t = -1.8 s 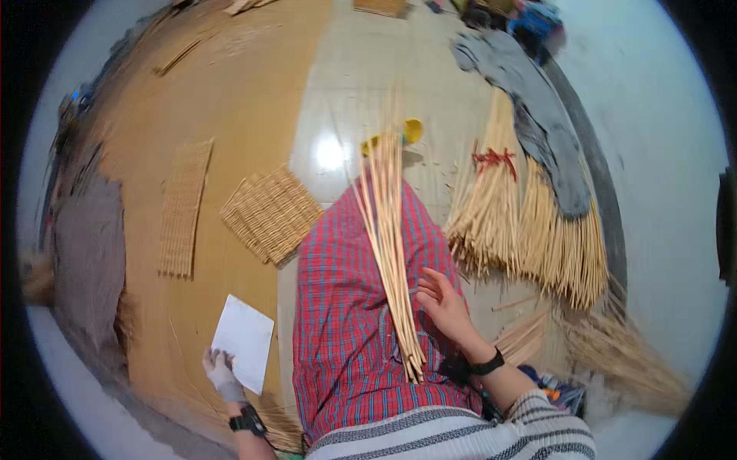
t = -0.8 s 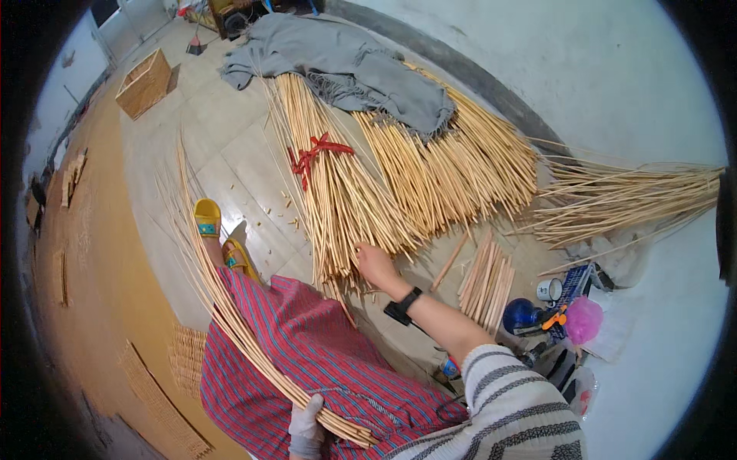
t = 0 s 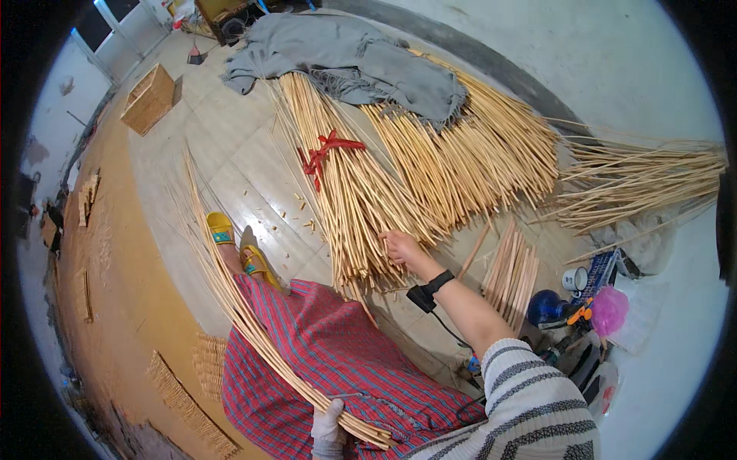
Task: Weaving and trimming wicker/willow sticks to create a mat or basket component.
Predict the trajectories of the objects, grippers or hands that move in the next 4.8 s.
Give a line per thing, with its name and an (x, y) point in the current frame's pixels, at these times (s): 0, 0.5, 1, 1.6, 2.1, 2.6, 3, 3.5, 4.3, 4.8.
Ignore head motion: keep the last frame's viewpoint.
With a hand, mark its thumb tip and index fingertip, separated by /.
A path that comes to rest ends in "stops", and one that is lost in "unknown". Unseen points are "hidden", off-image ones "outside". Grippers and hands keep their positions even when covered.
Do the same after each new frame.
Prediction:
bunch of long willow sticks: (248, 325) (249, 328) (248, 325) (244, 321) (243, 320) (245, 325) (244, 324) (243, 321) (249, 328) (263, 361)
right hand: (386, 234)/(381, 241) (372, 249)/(373, 233) (344, 243)/(349, 241) (365, 236)/(370, 229) (389, 245)/(397, 233) (395, 249)/(399, 234) (402, 244)/(404, 234) (408, 264)/(414, 271) (399, 310)/(401, 325) (395, 267)/(389, 273)

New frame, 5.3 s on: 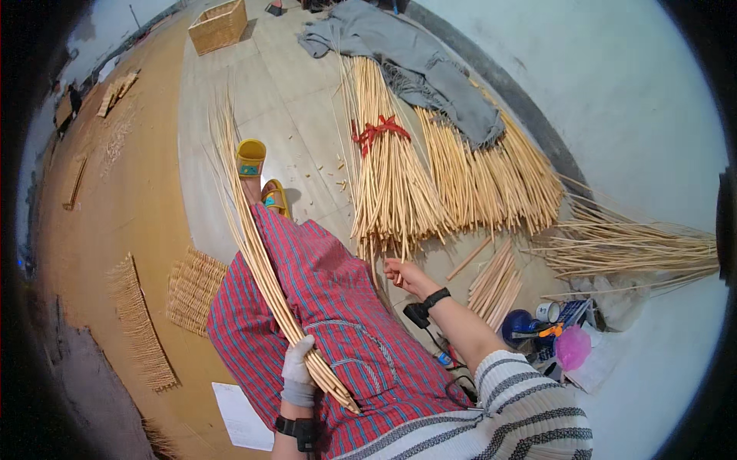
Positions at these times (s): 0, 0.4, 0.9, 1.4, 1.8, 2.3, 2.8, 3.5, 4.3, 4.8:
bunch of long willow sticks: (267, 282) (268, 273) (266, 270) (265, 269) (265, 270) (264, 272) (266, 272) (258, 251) (263, 282) (267, 267)
few thin willow sticks: hidden hidden hidden hidden hidden hidden (404, 196) (288, 270) (273, 287) hidden
left hand: (306, 337)/(311, 338) (311, 335)/(313, 340) (307, 336)/(309, 336) (304, 334)/(310, 341) (306, 335)/(309, 339) (303, 339)/(312, 335) (310, 331)/(313, 332) (311, 323)/(315, 325) (293, 345)/(305, 321) (309, 327)/(305, 311)
right hand: (390, 261)/(386, 260) (362, 231)/(356, 226) (425, 226)/(424, 221) (405, 230)/(413, 223) (413, 228)/(420, 221) (416, 229)/(430, 221) (409, 233)/(414, 238) (259, 350)/(258, 341) (304, 369)/(319, 376) (364, 250)/(366, 243)

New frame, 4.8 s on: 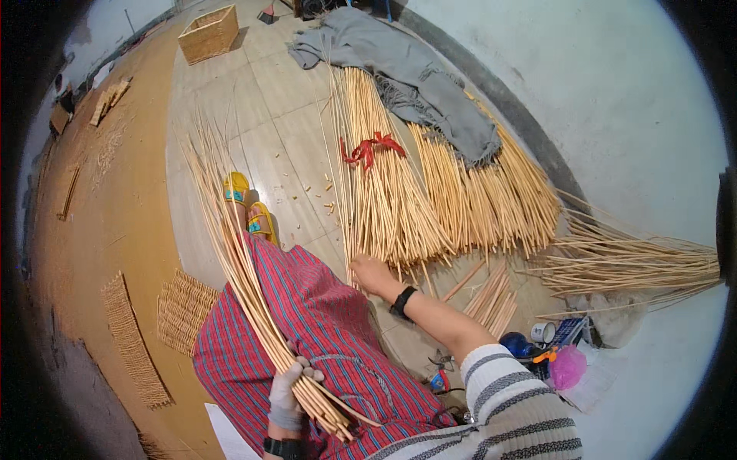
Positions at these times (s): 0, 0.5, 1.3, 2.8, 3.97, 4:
left hand: (296, 363)/(291, 344) (293, 363)/(291, 351) (281, 359)/(291, 364) (283, 363)/(283, 352) stops
right hand: (353, 277)/(355, 269) (439, 251)/(444, 240) (362, 266)/(374, 262) (391, 252)/(393, 246) (382, 262)/(389, 254) (381, 262)/(389, 254)

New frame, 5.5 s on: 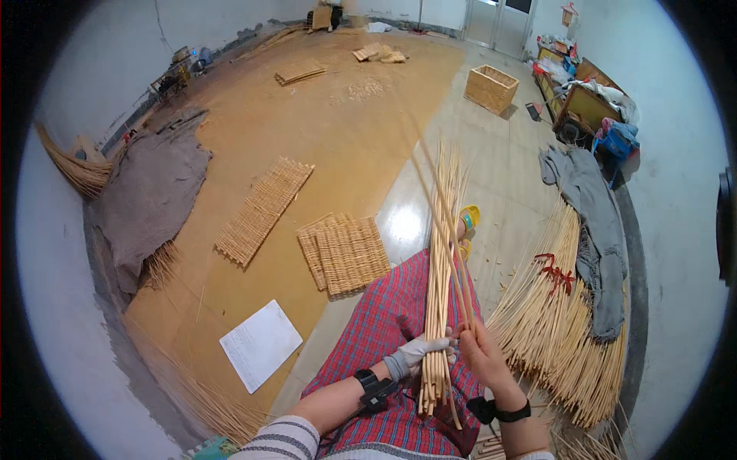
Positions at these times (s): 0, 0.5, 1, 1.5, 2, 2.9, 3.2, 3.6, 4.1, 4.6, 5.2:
left hand: (447, 342)/(452, 335) (434, 346)/(434, 329) (431, 376)/(428, 363) (425, 366)/(418, 367) (420, 363)/(413, 362) (425, 365)/(419, 362) (424, 363)/(419, 363) (422, 365)/(417, 361) (421, 366)/(417, 362) (422, 366)/(416, 362) (419, 362)/(415, 368)
right hand: (461, 337)/(453, 336) (442, 377)/(433, 375) (497, 358)/(497, 356) (510, 350)/(515, 349) (514, 354)/(520, 351) (506, 361)/(506, 360) (524, 367)/(527, 364) (514, 361)/(523, 361) (519, 366)/(520, 362) (498, 362)/(502, 359) (474, 344)/(481, 337)

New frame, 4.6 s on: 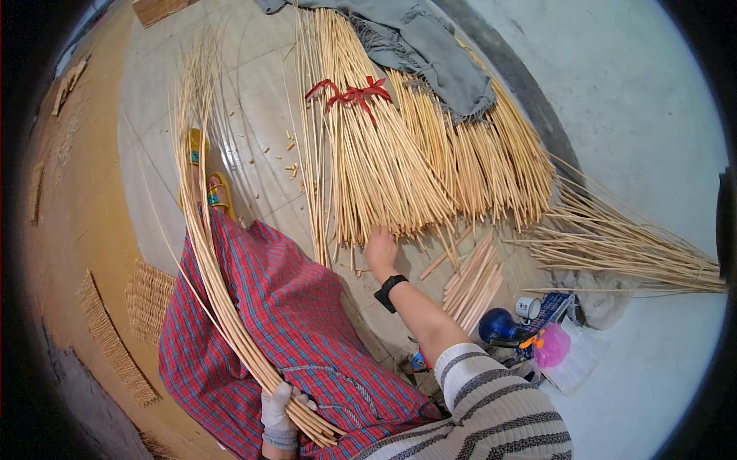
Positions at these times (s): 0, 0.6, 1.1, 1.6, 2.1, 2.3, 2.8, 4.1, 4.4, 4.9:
bunch of long willow sticks: (219, 304) (220, 303) (214, 277) (216, 278) (217, 285) (218, 287) (222, 291) (220, 286) (222, 297) (220, 309)
few thin willow sticks: hidden hidden hidden hidden hidden hidden (398, 161) (368, 234) (88, 392) (228, 306)
left hand: (282, 384)/(278, 376) (275, 384)/(281, 387) (281, 383)/(284, 387) (285, 383)/(288, 385) (271, 379)/(279, 382) (275, 379)/(282, 382) (280, 378)/(277, 369) (287, 369)/(285, 359) (290, 372)/(288, 360) (282, 380)/(284, 357)
right hand: (373, 239)/(375, 232) (327, 252)/(329, 236) (429, 207)/(445, 195) (416, 209)/(424, 200) (415, 205)/(421, 205) (417, 206)/(422, 202) (414, 202)/(420, 209) (369, 323)/(359, 327) outside (285, 381)/(289, 378)

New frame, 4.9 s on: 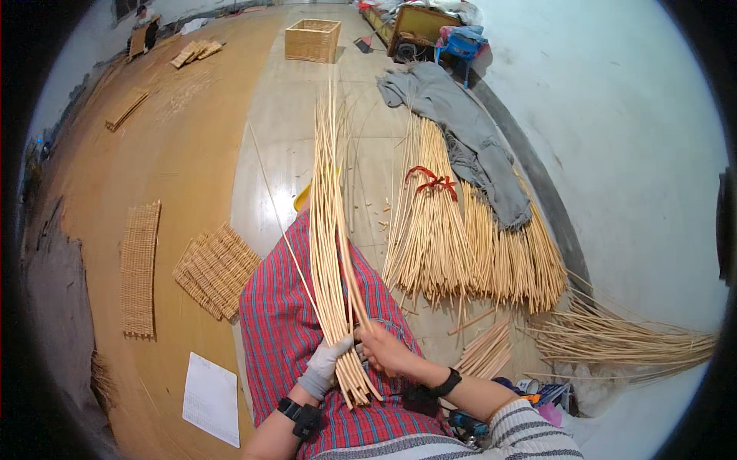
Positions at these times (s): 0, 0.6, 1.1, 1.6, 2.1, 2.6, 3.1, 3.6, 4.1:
bunch of long willow sticks: (329, 270) (329, 279) (334, 281) (293, 195) (330, 347) (333, 309) (354, 307) (401, 294) (374, 371)
red-handled pruning shears: (435, 386) (435, 386) (435, 386) (435, 386) (435, 386) (435, 386) (434, 395) (431, 322) (273, 259)
left hand: (349, 338)/(352, 328) (359, 344)/(351, 333) (362, 355)/(350, 338) (354, 356)/(321, 323) (340, 359)/(334, 325) (319, 342)/(315, 320) (331, 342)/(322, 323) (353, 352)/(343, 326) (347, 399)/(352, 380)
right hand: (359, 333)/(356, 339) (577, 434)/(540, 444) (460, 417)/(439, 412) (290, 312)/(295, 294) (353, 343)/(330, 338) (453, 344)/(453, 341) (431, 397)/(440, 385) (425, 264)/(433, 250) (274, 277)/(278, 254)

